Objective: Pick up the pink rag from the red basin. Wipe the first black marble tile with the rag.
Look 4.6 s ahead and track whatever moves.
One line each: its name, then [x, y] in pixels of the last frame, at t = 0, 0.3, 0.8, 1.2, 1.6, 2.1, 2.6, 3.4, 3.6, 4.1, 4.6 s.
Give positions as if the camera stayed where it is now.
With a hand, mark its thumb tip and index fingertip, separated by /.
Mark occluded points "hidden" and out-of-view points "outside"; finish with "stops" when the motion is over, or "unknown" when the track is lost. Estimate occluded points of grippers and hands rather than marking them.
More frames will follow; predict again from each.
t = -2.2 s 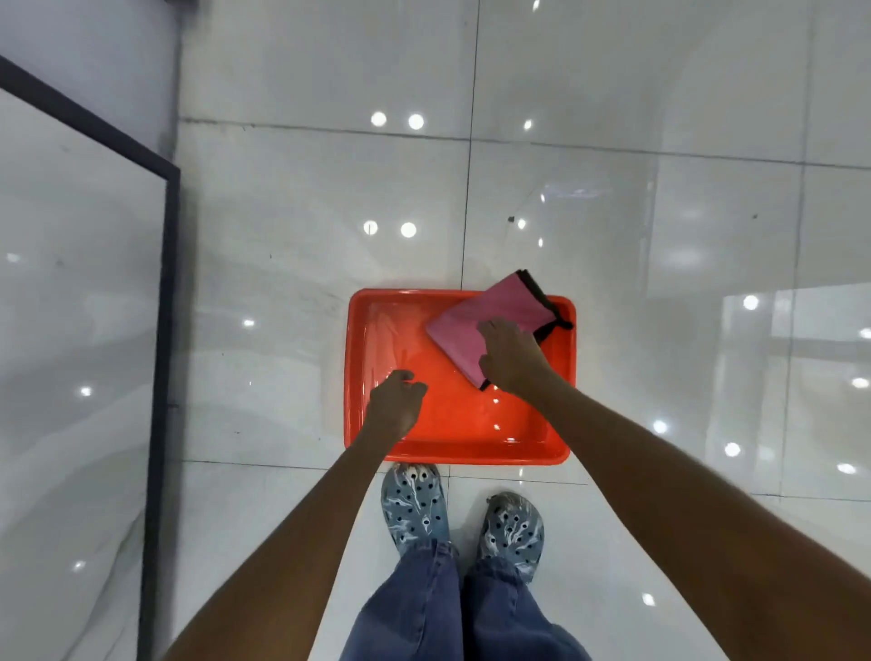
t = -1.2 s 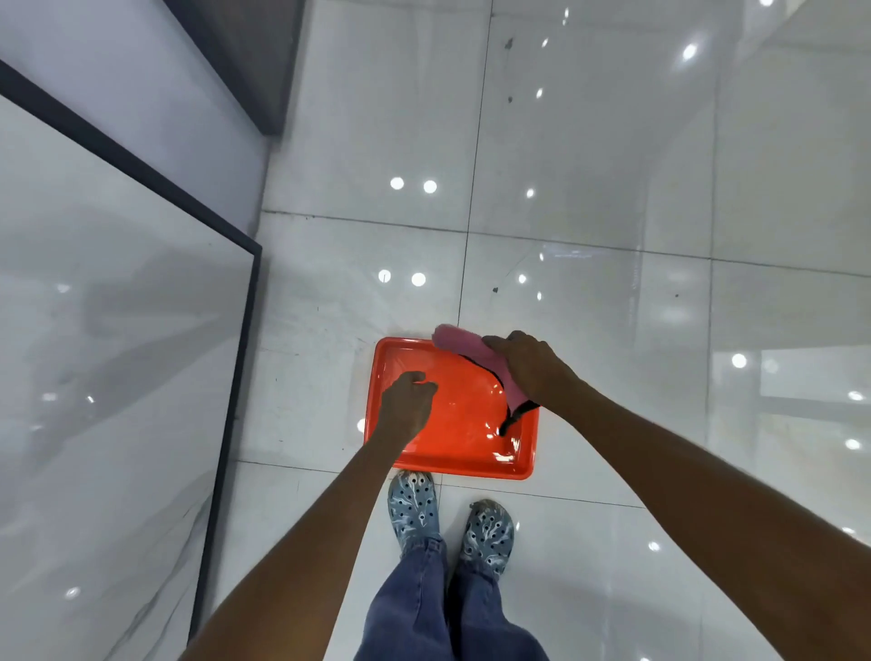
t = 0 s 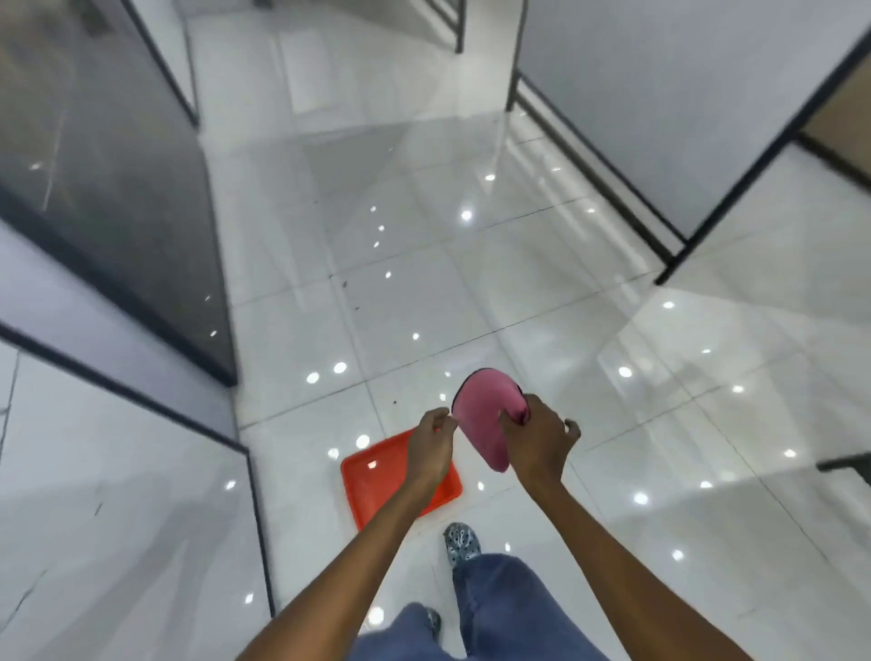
pink rag with black trim: [487, 414] [587, 515] outside outside outside outside outside outside outside outside outside
left hand: [457, 418]/[456, 412] [536, 486]/[535, 485] [836, 647]/[831, 657] outside outside outside outside outside outside outside outside
right hand: [514, 412]/[520, 411] [616, 522]/[620, 527] outside outside outside outside outside outside outside outside outside

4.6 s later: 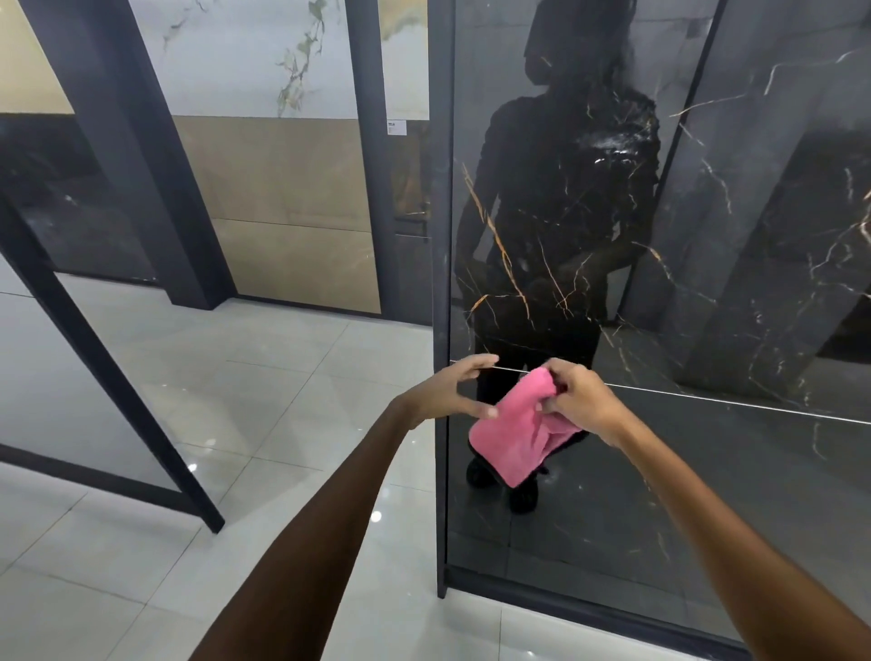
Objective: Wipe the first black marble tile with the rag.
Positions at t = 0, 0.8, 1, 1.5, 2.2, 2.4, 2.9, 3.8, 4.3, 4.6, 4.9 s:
pink rag with black trim: [521, 428] [533, 283] [556, 158] outside outside outside outside outside [586, 22] outside [540, 1]
left hand: [498, 419]/[503, 372] [472, 205]/[454, 188] [462, 50]/[442, 12] outside outside outside outside outside outside outside outside
right hand: [533, 407]/[527, 383] [534, 266]/[539, 240] [563, 156]/[581, 127] outside outside outside outside outside [568, 82]/[520, 11] outside [549, 40]/[494, 9]

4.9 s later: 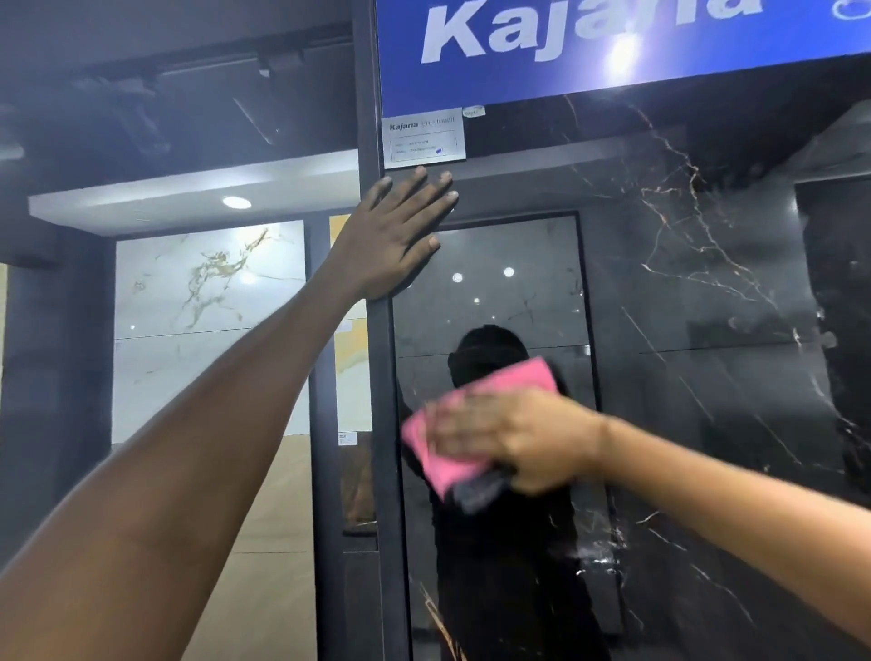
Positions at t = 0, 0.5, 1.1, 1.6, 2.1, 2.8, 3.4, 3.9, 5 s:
pink rag with black trim: [479, 429] [492, 470] [568, 312] [568, 342] [605, 456] [581, 481] outside outside outside
left hand: [435, 233]/[446, 191] [439, 286]/[445, 246] [437, 322]/[437, 273] [440, 322]/[437, 275] [444, 421]/[439, 366] [445, 423]/[441, 370] [439, 423]/[439, 371] [443, 426]/[441, 375] [485, 582]/[482, 520]
right hand: [495, 458]/[437, 438] [516, 460]/[453, 435] [555, 343]/[524, 287] [556, 384]/[510, 328] [607, 475]/[567, 412] [566, 525]/[539, 445] outside outside outside

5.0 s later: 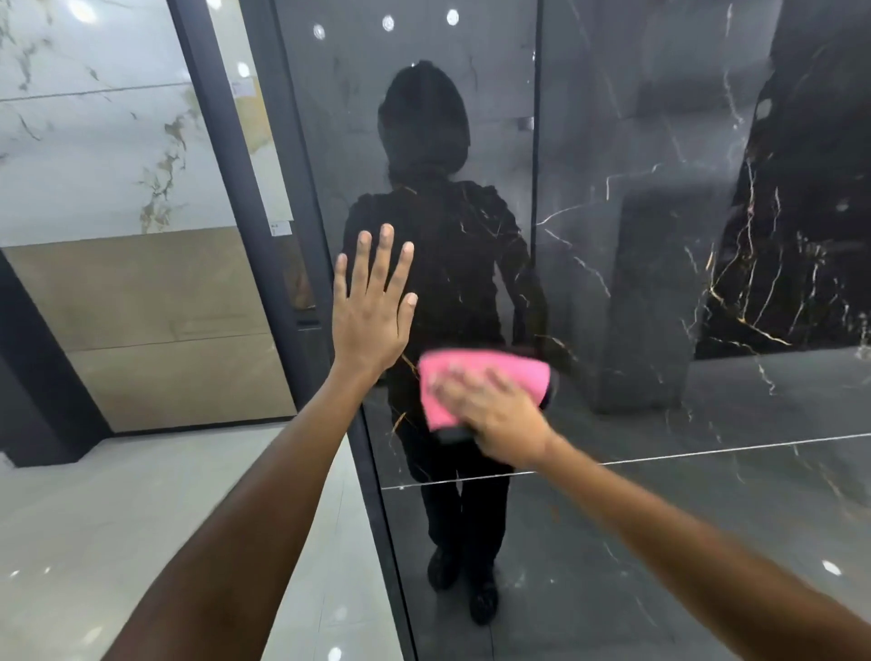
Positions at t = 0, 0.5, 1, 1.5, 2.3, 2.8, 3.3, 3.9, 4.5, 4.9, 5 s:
pink rag with black trim: [482, 387] [553, 318] [613, 250] outside outside outside outside outside outside outside outside
left hand: [406, 290]/[401, 238] [405, 287]/[399, 238] [408, 286]/[401, 238] [392, 75]/[367, 3] [364, 8]/outside [367, 9]/outside outside outside outside outside outside
right hand: [484, 417]/[436, 384] [529, 376]/[505, 329] [583, 276]/[595, 211] [666, 47]/outside outside outside outside outside outside outside outside

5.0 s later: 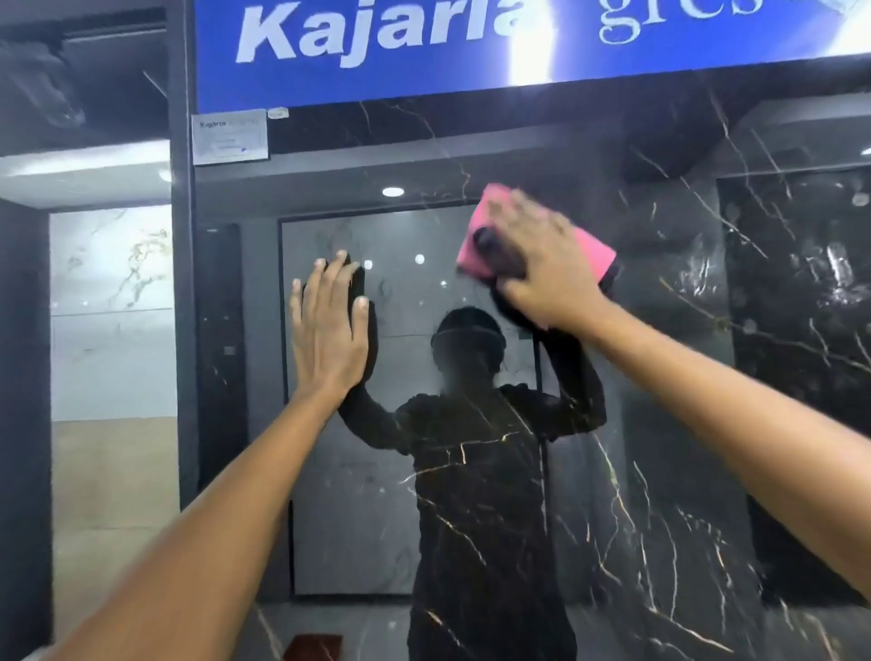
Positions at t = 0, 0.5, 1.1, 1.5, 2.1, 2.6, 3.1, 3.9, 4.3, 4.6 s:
pink rag with black trim: [531, 245] [433, 243] [375, 375] [483, 324] [335, 467] [321, 558] [458, 505] [579, 482] [595, 655] [583, 488]
left hand: [358, 296]/[349, 262] [288, 358]/[268, 315] [258, 369]/[250, 330] [238, 395]/[228, 349] [224, 366]/[219, 324] [219, 386]/[204, 343] [287, 398]/[250, 365] [450, 479]/[437, 428] [450, 484]/[438, 433] [451, 486]/[441, 434]
right hand: [507, 285]/[489, 213] [399, 310]/[380, 250] [370, 437]/[320, 398] [451, 401]/[417, 337] [350, 511]/[291, 477] [332, 601]/[267, 582] [473, 572]/[402, 526] [589, 494]/[534, 448] outside/[538, 625] [562, 526]/[544, 465]

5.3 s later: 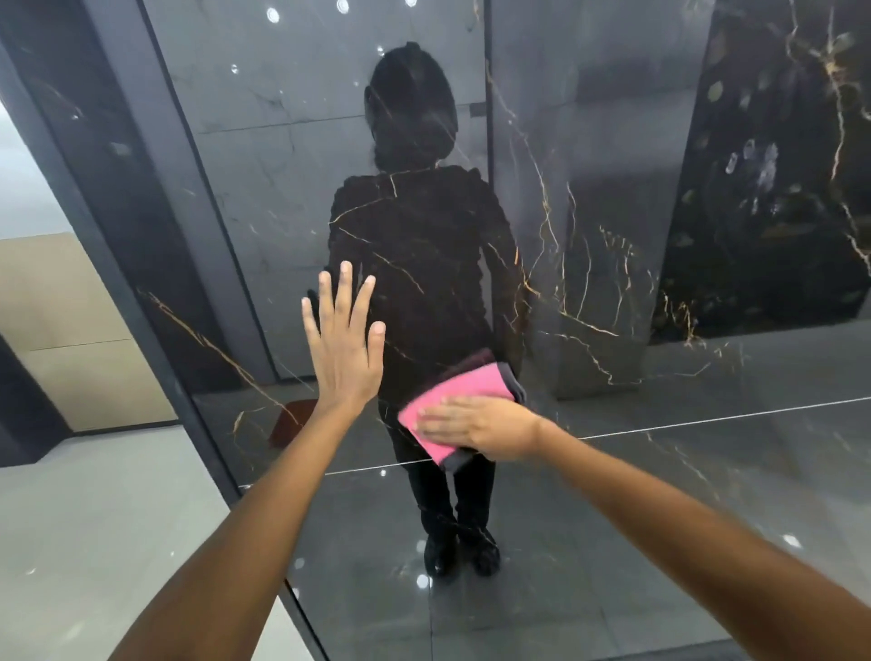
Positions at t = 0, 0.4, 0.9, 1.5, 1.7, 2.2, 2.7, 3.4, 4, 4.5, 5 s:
pink rag with black trim: [459, 410] [551, 312] [450, 446] [528, 409] [694, 341] [656, 392] [650, 251] [545, 169] [525, 125] outside outside
left hand: [375, 314]/[364, 273] [385, 318]/[375, 277] [378, 320]/[373, 279] [418, 313]/[403, 270] [431, 307]/[417, 259] [433, 308]/[419, 260] [426, 306]/[416, 260] [378, 100]/[348, 31] [377, 95]/[351, 32] outside outside
right hand: [486, 428]/[434, 418] [523, 365]/[506, 320] [456, 463]/[419, 457] [532, 428]/[496, 389] [675, 344]/[734, 312] [646, 381]/[691, 379] [623, 260]/[686, 202] [513, 217]/[496, 156] [527, 130]/[495, 57] outside outside

